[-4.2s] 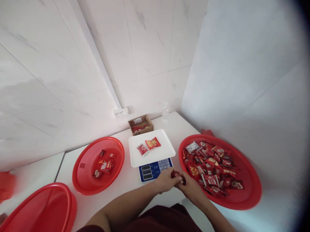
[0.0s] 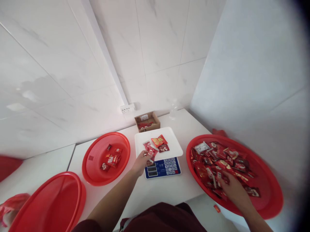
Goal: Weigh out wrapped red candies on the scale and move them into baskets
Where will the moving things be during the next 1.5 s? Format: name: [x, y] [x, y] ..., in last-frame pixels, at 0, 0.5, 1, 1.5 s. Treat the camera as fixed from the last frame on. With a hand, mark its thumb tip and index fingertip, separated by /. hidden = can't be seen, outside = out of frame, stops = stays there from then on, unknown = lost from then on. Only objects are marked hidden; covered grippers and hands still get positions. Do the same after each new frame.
red and white candy packet: [151, 152] [148, 142] [136, 145] [142, 152]
left hand: [154, 153]/[150, 154] [152, 143]/[148, 142] [140, 146]/[137, 145] [145, 154]/[143, 152]
right hand: [217, 175]/[217, 171] [251, 165]/[283, 165] [220, 175]/[221, 169] [214, 180]/[217, 175]

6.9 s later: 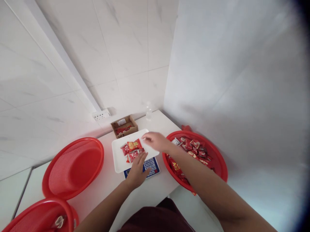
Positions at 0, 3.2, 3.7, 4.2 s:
red and white wrapped candy: [125, 149] [109, 149] [89, 170] [89, 170]
left hand: [148, 168]/[147, 154] [110, 152]/[111, 145] [139, 160]/[137, 145] [134, 148]/[136, 146]

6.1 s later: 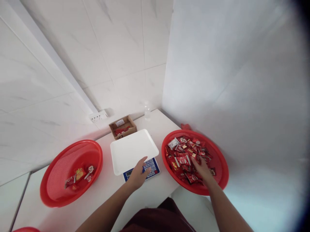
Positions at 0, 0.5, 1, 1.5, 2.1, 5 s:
red candy packet with gold print: hidden hidden [216, 158] [175, 167] [154, 181] [133, 158]
left hand: [150, 169]/[147, 157] [148, 175]/[146, 165] [145, 183]/[144, 170] [168, 172]/[168, 168] [155, 175]/[154, 175] unknown
right hand: [193, 156]/[195, 152] [188, 162]/[186, 159] [203, 161]/[206, 157] [175, 170]/[176, 165] [184, 165]/[180, 157] [179, 168]/[179, 167]

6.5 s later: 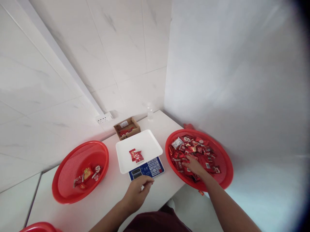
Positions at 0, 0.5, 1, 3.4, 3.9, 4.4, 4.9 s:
dark red wrapped candy: hidden hidden hidden [157, 163] [136, 143] hidden hidden
left hand: [149, 183]/[155, 183] [153, 183]/[157, 183] [173, 170]/[173, 164] [162, 165]/[162, 162] [137, 144]/[136, 141] [148, 150]/[145, 144] [153, 152]/[149, 143]
right hand: [184, 161]/[183, 155] [182, 159]/[182, 159] [193, 152]/[193, 153] [161, 160]/[160, 154] unknown

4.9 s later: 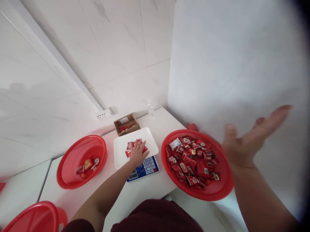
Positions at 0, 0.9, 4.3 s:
red plastic basket: [31, 219] [31, 219] [68, 163]
left hand: [148, 151]/[145, 142] [144, 181]/[143, 167] [77, 179]/[82, 171]
right hand: [210, 134]/[257, 120] [181, 165]/[180, 162] [172, 175]/[172, 172]

